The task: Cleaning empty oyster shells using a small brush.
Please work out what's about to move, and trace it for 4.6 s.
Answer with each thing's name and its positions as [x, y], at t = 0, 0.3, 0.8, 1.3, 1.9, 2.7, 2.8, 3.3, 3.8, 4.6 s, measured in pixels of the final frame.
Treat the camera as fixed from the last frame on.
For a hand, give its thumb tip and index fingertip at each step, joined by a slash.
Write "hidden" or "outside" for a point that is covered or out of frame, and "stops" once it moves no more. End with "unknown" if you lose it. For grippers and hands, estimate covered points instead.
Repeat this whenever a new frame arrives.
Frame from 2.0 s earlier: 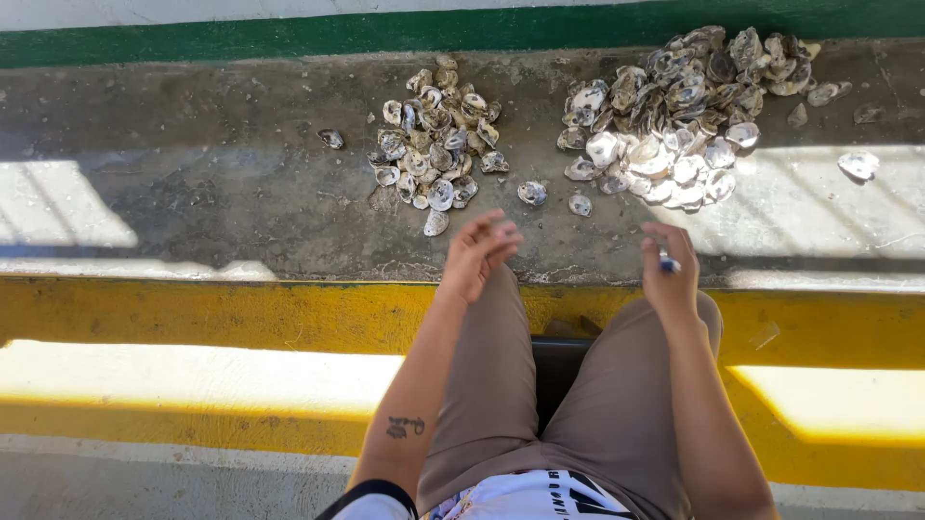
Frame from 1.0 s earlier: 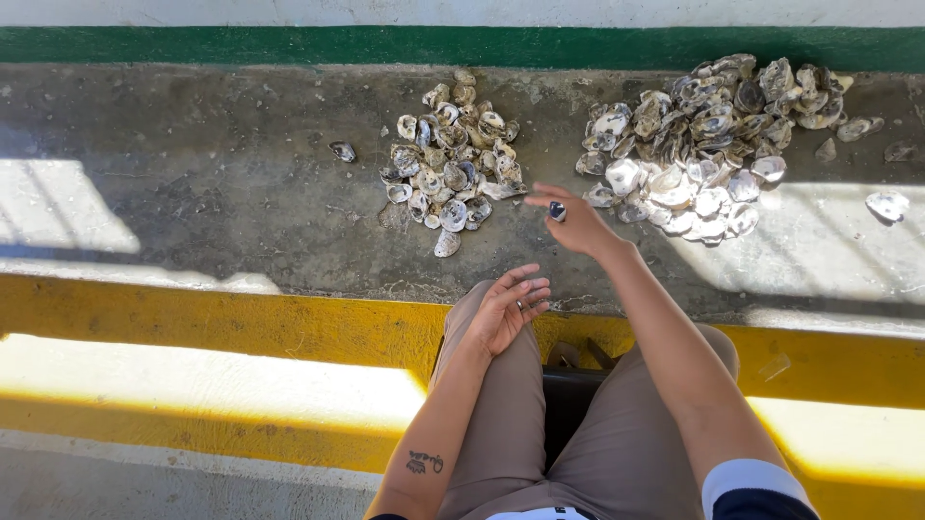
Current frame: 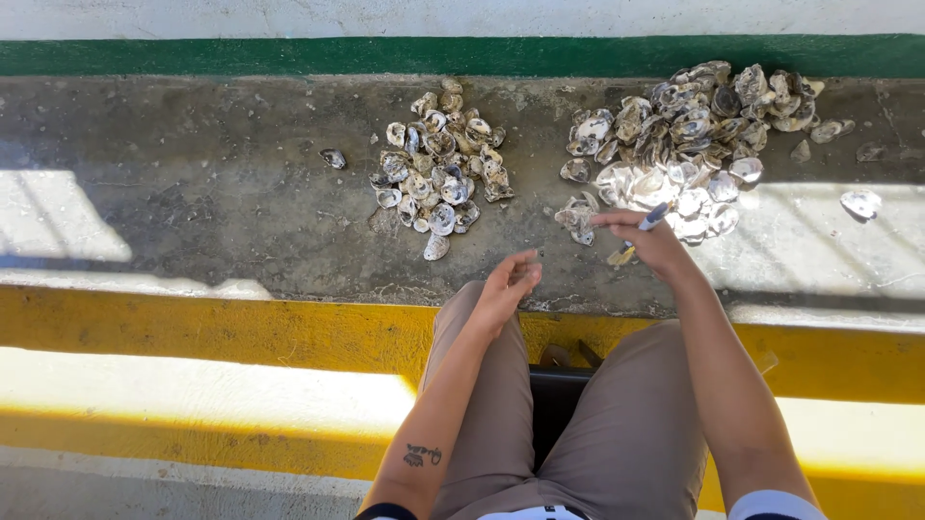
small paintbrush with white and blue handle: [639, 234] [663, 277] [691, 318] [630, 358] [665, 347] [648, 345] [662, 330] [665, 318] [648, 340] [705, 339]
large oyster shell with dark spot inside: [577, 217] [581, 261] [554, 251] [592, 256] [593, 251] [599, 259] [596, 258] [584, 244] [575, 237] [600, 252]
left hand: [537, 273]/[535, 255] [572, 274]/[570, 231] [538, 262]/[542, 255] [563, 272]/[574, 263] [565, 260]/[576, 255] [575, 265]/[578, 249] [572, 264]/[575, 248] [565, 256]/[573, 244] [548, 244]/[560, 239] [560, 234]/[579, 235]
right hand: [612, 231]/[596, 220] [627, 278]/[608, 264] [686, 292]/[675, 278] [597, 353]/[605, 322] [638, 323]/[646, 302] [625, 328]/[636, 304] [640, 314]/[646, 289] [639, 304]/[646, 280] [629, 309]/[641, 287] [672, 316]/[680, 303]

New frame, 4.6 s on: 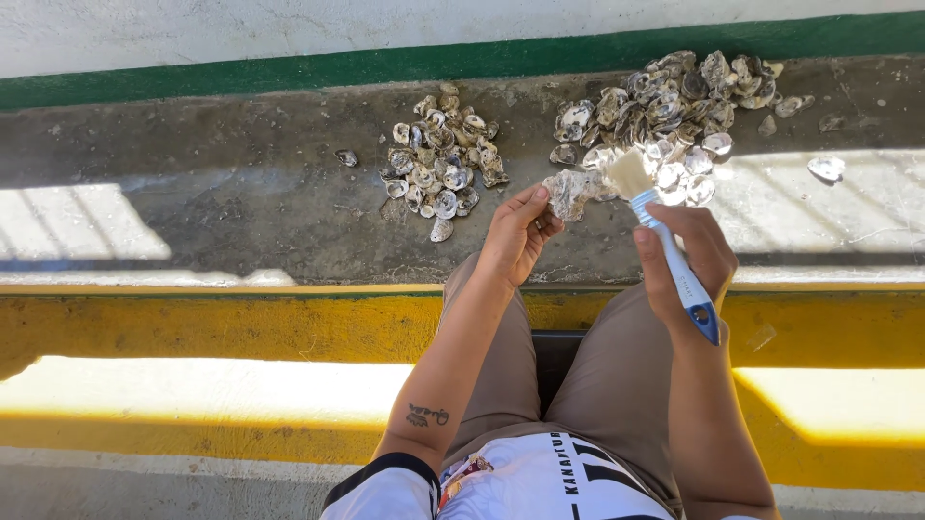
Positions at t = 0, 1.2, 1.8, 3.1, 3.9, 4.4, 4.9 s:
small paintbrush with white and blue handle: [666, 246] [640, 242] [637, 244] [646, 234] [613, 243] [606, 241] [609, 253]
large oyster shell with dark spot inside: [574, 191] [569, 182] [567, 181] [555, 177] [541, 170] [534, 155] [540, 159]
left hand: [541, 188]/[559, 189] [548, 189]/[556, 191] [555, 202]/[552, 190] [541, 198]/[538, 190] [537, 191]/[535, 186] [529, 181]/[523, 178] [532, 183]/[527, 178]
right hand: [636, 228]/[643, 218] [611, 223]/[620, 207] [617, 214]/[624, 196] [618, 215]/[620, 206] [593, 228]/[597, 213] [581, 227]/[585, 210] [588, 238]/[591, 224]

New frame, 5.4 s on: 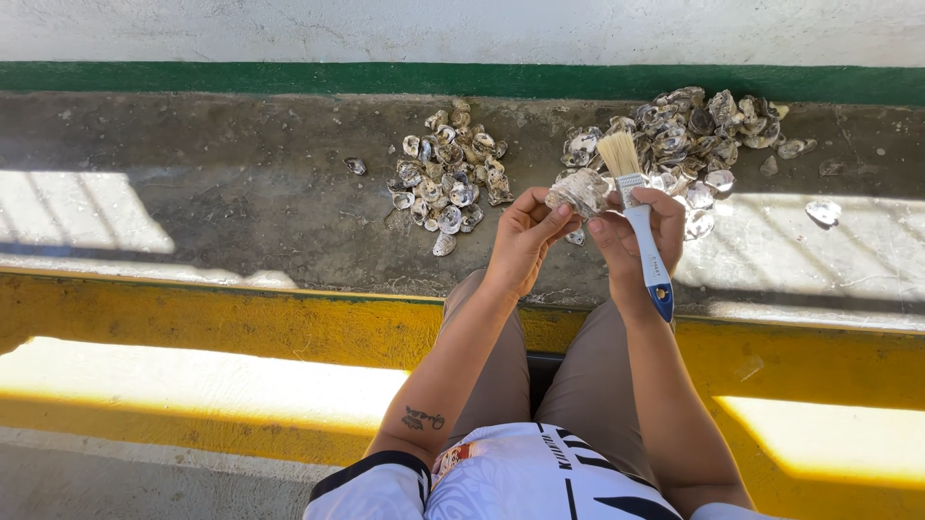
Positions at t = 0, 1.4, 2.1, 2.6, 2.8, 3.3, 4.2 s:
small paintbrush with white and blue handle: [640, 225] [636, 270] [642, 267] [647, 261] [655, 263] [662, 249] [668, 245]
large oyster shell with dark spot inside: [580, 192] [574, 202] [589, 203] [587, 206] [587, 203] [602, 199] [591, 200]
left hand: [564, 207]/[565, 203] [536, 192]/[578, 195] [555, 197]/[591, 204] [556, 203]/[586, 204] [555, 206]/[582, 201] [570, 208]/[591, 207] [561, 209]/[578, 201]
right hand: [594, 223]/[633, 192] [610, 247]/[625, 235] [618, 245]/[617, 235] [623, 236]/[626, 228] [632, 235]/[638, 227] [638, 222]/[649, 217] [642, 221]/[649, 213]

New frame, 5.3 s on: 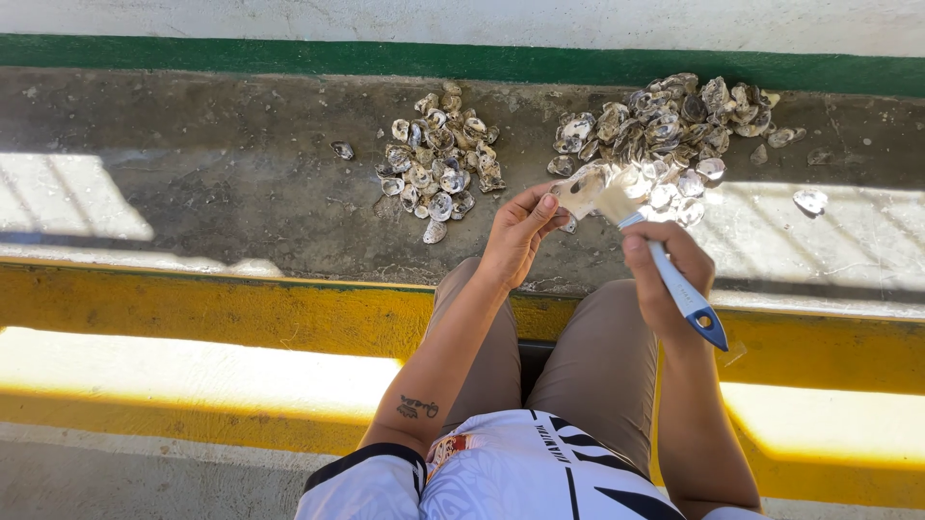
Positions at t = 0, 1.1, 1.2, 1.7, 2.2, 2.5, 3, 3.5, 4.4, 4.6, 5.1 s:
small paintbrush with white and blue handle: [661, 260] [614, 274] [618, 261] [614, 260] [624, 261] [647, 262] [646, 268] [651, 255] [670, 233] [678, 218] [647, 236]
large oyster shell with dark spot inside: [581, 191] [582, 188] [581, 186] [578, 185] [576, 186] [580, 189] [577, 189] [579, 186] [580, 191] [582, 192] [594, 206]
left hand: [550, 198]/[566, 189] [547, 197]/[564, 193] [546, 198]/[556, 201] [544, 196]/[561, 190] [543, 193]/[560, 188] [548, 196]/[562, 192] [543, 195]/[559, 188] [547, 196]/[563, 183] [544, 198]/[563, 189] [542, 196]/[563, 189] [564, 211]/[574, 184]
right hand: [639, 233]/[637, 228] [589, 242]/[592, 238] [587, 237]/[590, 233] [579, 243]/[583, 235] [592, 242]/[592, 243] [626, 223]/[629, 219] [625, 231]/[624, 233] [620, 227]/[625, 224] [637, 205]/[643, 204] [637, 205]/[678, 181] [623, 213]/[648, 207]

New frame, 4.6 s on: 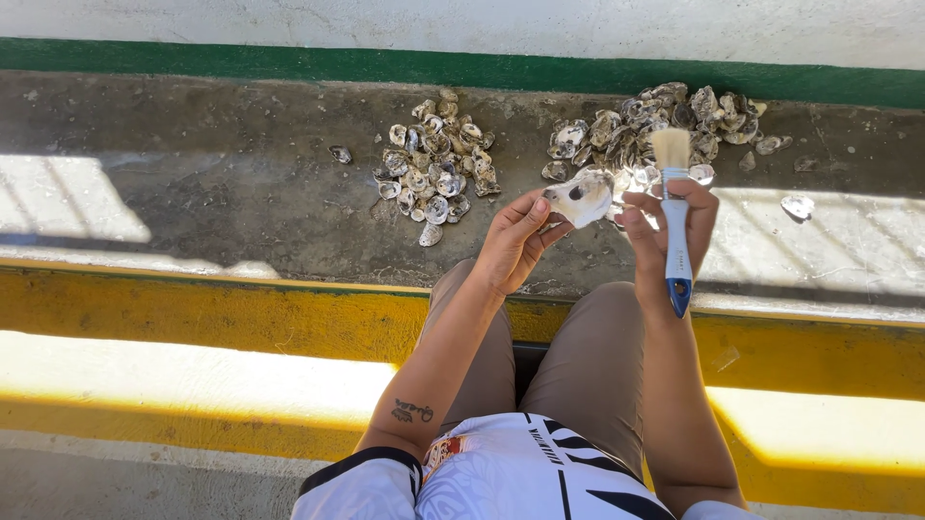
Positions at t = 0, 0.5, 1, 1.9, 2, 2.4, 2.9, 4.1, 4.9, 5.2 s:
small paintbrush with white and blue handle: [675, 222] [644, 239] [619, 283] [594, 274] [586, 282] [612, 274] [573, 294] [560, 295] [590, 286] [565, 306]
large oyster shell with dark spot inside: [581, 196] [592, 210] [543, 210] [521, 207] [528, 208] [541, 210] [534, 212] [523, 205] [513, 208] [523, 208]
left hand: [541, 200]/[562, 194] [563, 215]/[573, 189] [517, 183]/[559, 167] [477, 178]/[541, 172] [485, 180]/[549, 175] [490, 184]/[562, 181] [481, 185]/[557, 179] [471, 191]/[537, 174] [460, 192]/[528, 176] [466, 194]/[536, 180]
right hand: [635, 209]/[674, 187] [621, 217]/[646, 211] [588, 262]/[596, 252] [563, 264]/[562, 239] [557, 263]/[558, 237] [577, 269]/[581, 237] [547, 281]/[549, 268] [531, 292]/[526, 272] [564, 272]/[565, 246] [533, 305]/[529, 281]

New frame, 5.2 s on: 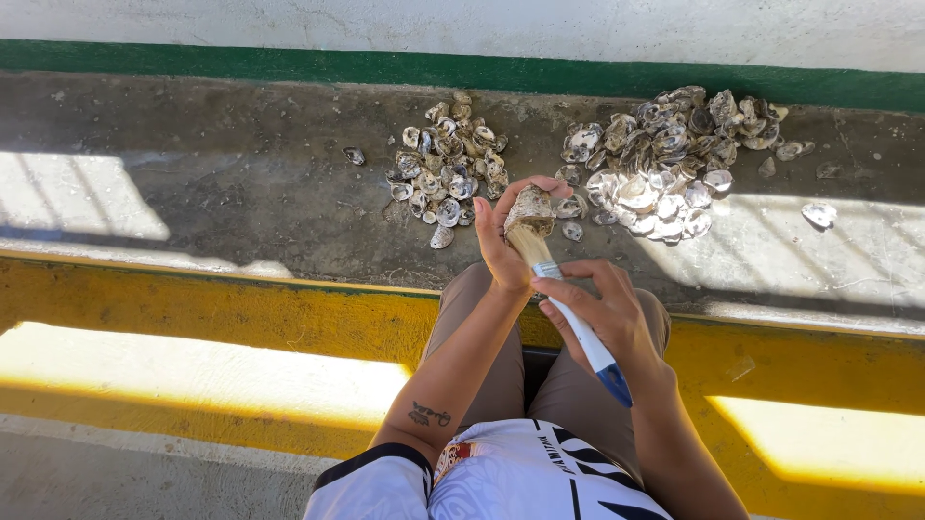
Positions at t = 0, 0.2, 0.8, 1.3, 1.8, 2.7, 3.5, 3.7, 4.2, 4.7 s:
small paintbrush with white and blue handle: [571, 312] [593, 297] [593, 292] [595, 295] [644, 284] [652, 216] [674, 207] [640, 236] [661, 260] [661, 282]
large oyster shell with dark spot inside: [530, 212] [525, 215] [527, 218] [530, 218] [465, 208] hidden hidden hidden hidden hidden
pale oval oyster shell: hidden hidden hidden hidden hidden hidden [675, 226] [650, 236] [572, 222] [587, 223]
left hand: [473, 199]/[544, 184] [469, 198]/[539, 184] [475, 201]/[542, 186] [480, 200]/[548, 189] [491, 211]/[464, 204] [499, 230]/[512, 224] [512, 252]/[520, 248] [550, 260]/[562, 264] [564, 235]/[571, 228] [574, 239]/[581, 228]
right hand: [539, 310]/[534, 287] [567, 289]/[563, 265] [567, 282]/[565, 259] [566, 285]/[564, 261] [629, 269]/[622, 254] [652, 219]/[643, 213] [657, 214]/[664, 204] [624, 232]/[624, 234] [622, 265]/[641, 239] [651, 267]/[636, 249]

